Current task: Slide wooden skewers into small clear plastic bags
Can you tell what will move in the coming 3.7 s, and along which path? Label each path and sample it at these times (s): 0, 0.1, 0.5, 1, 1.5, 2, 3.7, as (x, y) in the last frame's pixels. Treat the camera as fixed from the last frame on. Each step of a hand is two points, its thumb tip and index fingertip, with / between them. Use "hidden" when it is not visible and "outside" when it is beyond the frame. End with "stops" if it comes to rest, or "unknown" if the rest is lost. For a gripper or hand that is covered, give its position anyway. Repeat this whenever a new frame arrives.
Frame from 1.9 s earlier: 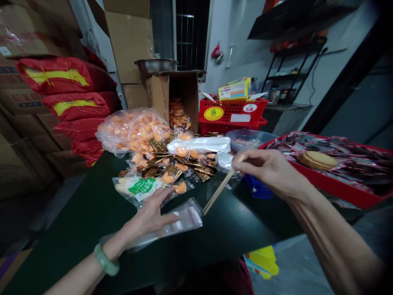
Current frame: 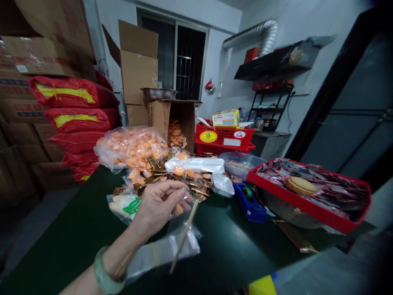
wooden skewer pair: (185, 235) (191, 236) (195, 260) (194, 263) (180, 263) (187, 248) (195, 241)
small clear plastic bag: (182, 231) (187, 233) (189, 257) (185, 264) (173, 259) (181, 249) (188, 242)
left hand: (186, 191)/(189, 193) (192, 193)/(195, 196) (194, 212)/(196, 211) (181, 217)/(188, 223) (186, 222)/(181, 220) (187, 218)/(184, 201) (171, 198)/(173, 207)

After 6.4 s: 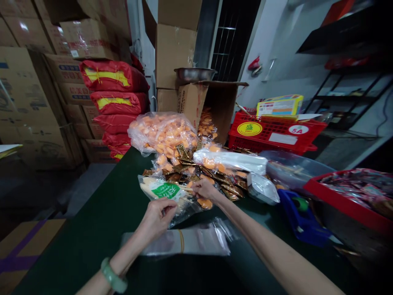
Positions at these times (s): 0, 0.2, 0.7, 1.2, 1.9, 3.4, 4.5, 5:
wooden skewer pair: hidden hidden hidden (195, 165) (292, 218) (289, 239) (269, 242) (268, 243)
rubber-banded stack of clear bags: (179, 242) (179, 242) (179, 242) (179, 242) (179, 242) (190, 242) stops
left hand: (177, 207)/(180, 212) (182, 202)/(186, 206) (191, 187)/(190, 189) (198, 168)/(196, 175) (285, 224)/(280, 232) (212, 237)/(212, 246) (205, 241)/(214, 243) (204, 238)/(210, 243)
right hand: (188, 187)/(189, 186) (194, 188)/(195, 188) (199, 184)/(200, 189) (209, 188)/(208, 193) (306, 211)/(302, 216) (303, 234)/(302, 239) (284, 236)/(282, 241) (284, 237)/(282, 242)

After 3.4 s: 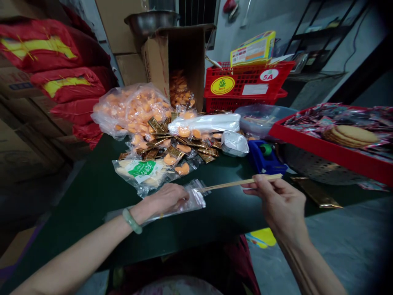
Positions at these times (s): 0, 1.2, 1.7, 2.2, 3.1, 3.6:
wooden skewer pair: (243, 183) (228, 190) (227, 190) (230, 190) (214, 199) (211, 198)
left hand: (183, 199)/(183, 206) (176, 204)/(186, 203) (175, 202)/(182, 205) (172, 193)/(175, 196) (152, 203)/(147, 210) (155, 211)/(169, 210)
right hand: (252, 176)/(253, 180) (238, 182)/(239, 185) (239, 182)/(239, 187) (241, 182)/(241, 188) (226, 192)/(227, 194) (222, 190)/(224, 194)

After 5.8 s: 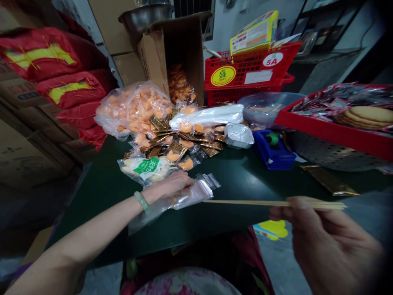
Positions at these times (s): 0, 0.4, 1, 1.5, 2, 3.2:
wooden skewer pair: hidden (242, 194) (249, 191) (254, 193) (257, 190) (241, 181)
left hand: (188, 190)/(188, 193) (202, 187)/(200, 192) (192, 198)/(198, 199) (194, 195)/(198, 197) unknown

